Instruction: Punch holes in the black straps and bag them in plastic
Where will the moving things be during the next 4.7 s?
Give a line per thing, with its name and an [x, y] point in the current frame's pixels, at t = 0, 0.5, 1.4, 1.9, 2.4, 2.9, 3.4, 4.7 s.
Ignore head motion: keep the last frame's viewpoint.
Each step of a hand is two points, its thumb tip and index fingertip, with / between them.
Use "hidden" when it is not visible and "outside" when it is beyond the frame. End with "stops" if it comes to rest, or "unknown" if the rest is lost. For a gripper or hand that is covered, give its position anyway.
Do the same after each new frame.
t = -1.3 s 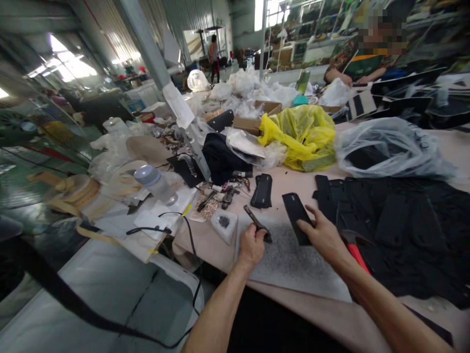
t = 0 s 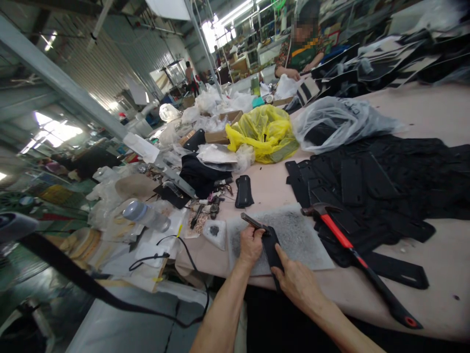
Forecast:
black strap piece: [273, 255] [275, 259] [277, 265] [277, 265] [277, 265] [277, 265] [275, 260] [265, 237]
metal hole punch: [254, 223] [266, 227] [270, 223] [269, 220] [270, 225] [267, 222] [249, 214] [248, 218]
red and black claw hammer: [351, 250] [351, 250] [362, 216] [378, 189] [331, 231] [347, 231] [355, 240] [355, 240]
left hand: [261, 229]/[266, 227] [266, 231]/[269, 230] [269, 231]/[271, 228] [269, 232]/[272, 228] [269, 231]/[272, 229] [267, 231]/[270, 230] [256, 219]/[257, 221] [253, 226]/[256, 226]
right hand: [278, 266]/[278, 245] [278, 265]/[278, 246] [348, 224]/[355, 227] [334, 214]/[345, 220] [330, 234]/[344, 240] [323, 242]/[317, 227] [285, 291]/[274, 255] [268, 217]/[267, 219]

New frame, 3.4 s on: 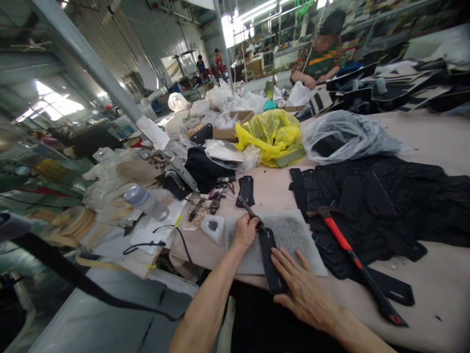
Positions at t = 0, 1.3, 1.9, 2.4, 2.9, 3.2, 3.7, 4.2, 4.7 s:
black strap piece: [272, 260] [263, 237] [272, 248] [270, 247] [266, 243] [266, 242] [266, 240] [266, 241] [272, 250]
metal hole punch: [251, 213] [249, 217] [256, 229] [250, 227] [254, 214] [253, 218] [256, 220] [259, 216] [262, 217]
left hand: [257, 218]/[258, 221] [253, 225]/[256, 225] [260, 238]/[263, 237] [258, 236]/[261, 234] [258, 219]/[262, 218] [258, 222]/[261, 220] [261, 223]/[264, 221] stops
right hand: [277, 290]/[271, 255] [269, 218]/[268, 220] [268, 226]/[265, 228] [273, 237]/[267, 227] [271, 249]/[266, 234] [270, 248]/[266, 233] [270, 248]/[266, 232] [268, 247]/[267, 232] [321, 240]/[323, 231]

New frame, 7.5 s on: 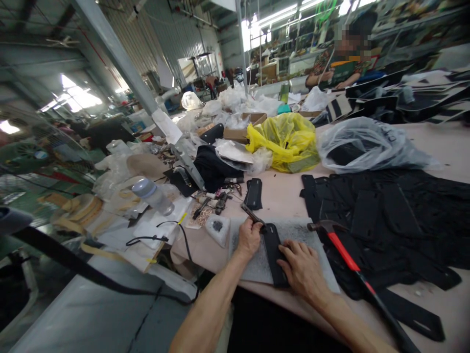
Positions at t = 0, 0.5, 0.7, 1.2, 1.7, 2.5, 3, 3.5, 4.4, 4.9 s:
black strap piece: [275, 255] [277, 258] [277, 257] [275, 258] [273, 268] [275, 280] stops
metal hole punch: [253, 215] [257, 225] [257, 223] [258, 226] [260, 238] [259, 247] [266, 235] [268, 235] [270, 245] [277, 243]
left hand: [259, 224]/[261, 225] [262, 235]/[265, 233] [262, 234]/[264, 232] [263, 235]/[265, 235] [264, 247]/[267, 247] [267, 253]/[271, 251] [272, 243]/[277, 242] [272, 245]/[277, 244] [272, 249]/[277, 247] [274, 249]/[279, 246]
right hand: [283, 256]/[279, 248] [275, 232]/[271, 229] [275, 230]/[272, 232] [281, 231]/[276, 229] [277, 241]/[275, 246] [285, 264]/[278, 251] stops

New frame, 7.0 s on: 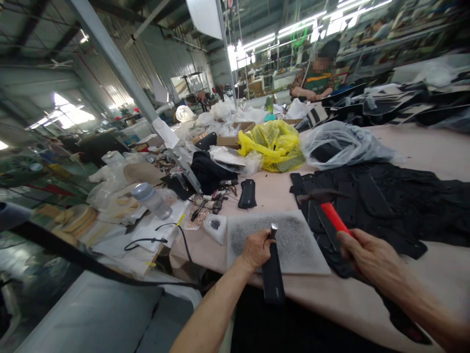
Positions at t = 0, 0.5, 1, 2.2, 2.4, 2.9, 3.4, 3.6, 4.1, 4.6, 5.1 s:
black strap piece: [272, 273] [272, 273] [272, 273] [273, 270] [272, 268] [272, 268] [270, 240] stops
metal hole punch: [272, 232] [274, 230] [273, 232] [264, 226] [254, 224] [248, 227] [235, 227] [233, 235] [227, 244] [210, 251] [211, 244]
red and black claw hammer: [353, 247] [354, 234] [345, 237] [325, 243] stops
left hand: [270, 239]/[274, 238] [271, 239]/[274, 237] [271, 239]/[274, 237] [266, 234]/[270, 234] [261, 228]/[264, 229] [255, 231]/[257, 232] [239, 225]/[242, 227] [233, 231]/[238, 233] [226, 240]/[232, 242] [213, 249]/[216, 251] [217, 243]/[216, 244]
right hand: [339, 234]/[348, 249] [338, 246]/[342, 248] [341, 245]/[342, 244] [279, 262]/[275, 245] [277, 267]/[272, 249] [274, 299]/[265, 262] [270, 261]/[263, 235] [265, 246]/[262, 239] [246, 249]/[245, 245] [237, 219]/[238, 220] [233, 198]/[234, 199]

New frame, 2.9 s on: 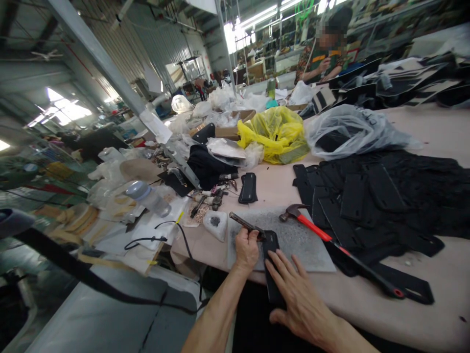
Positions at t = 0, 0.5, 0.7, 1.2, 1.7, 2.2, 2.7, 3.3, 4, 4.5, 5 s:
black strap piece: [273, 268] [271, 238] [266, 238] stops
metal hole punch: [248, 226] [234, 227] [231, 235] [226, 245] [208, 252] [210, 244] [196, 248] [200, 261] [199, 269] [199, 271] [199, 273]
thin metal pick: hidden hidden hidden hidden hidden [227, 191] [224, 194] [209, 252] [218, 261] [211, 263] [208, 265]
left hand: [255, 230]/[258, 231] [238, 225]/[241, 226] [232, 231]/[237, 233] [224, 241]/[231, 243] [210, 250]/[215, 252] [215, 243]/[215, 243] [198, 244]/[200, 246] [201, 257]/[201, 257] [200, 265]/[201, 263] [199, 268]/[202, 263] [197, 269]/[205, 259]
right hand: [275, 299]/[266, 262] [270, 261]/[263, 234] [265, 247]/[262, 240] [245, 252]/[244, 247] [237, 217]/[237, 218] [232, 194]/[233, 194] [229, 195]/[229, 195] [216, 254]/[219, 251] [219, 262]/[224, 261] [213, 263]/[218, 266] [214, 263]/[218, 265]

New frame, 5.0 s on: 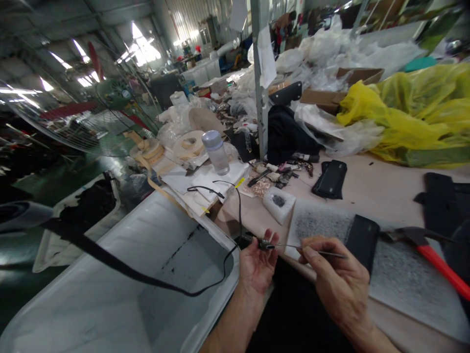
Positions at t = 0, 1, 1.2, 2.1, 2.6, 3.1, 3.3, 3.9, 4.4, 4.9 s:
metal hole punch: [258, 241] [261, 211] [256, 220] [283, 230] [307, 156] [297, 173] [278, 184] [284, 186] [321, 215] [375, 275]
thin metal pick: [312, 251] [317, 197] [312, 190] [303, 183] hidden hidden hidden hidden hidden hidden
left hand: [259, 237]/[267, 232] [272, 220]/[267, 215] [266, 226]/[262, 222] [268, 242]/[273, 241] [282, 217]/[266, 195] [289, 213]/[269, 190] [289, 213]/[269, 190] [290, 215]/[269, 192] [288, 217]/[275, 194] [362, 283]/[373, 283]
right hand: [308, 249]/[309, 253] [313, 201]/[318, 211] [307, 196]/[311, 205] [284, 207]/[285, 211] [295, 143]/[310, 161] [275, 170]/[282, 183] [270, 175]/[279, 187] [275, 177]/[283, 190] [317, 195]/[310, 214] [370, 254]/[341, 247]

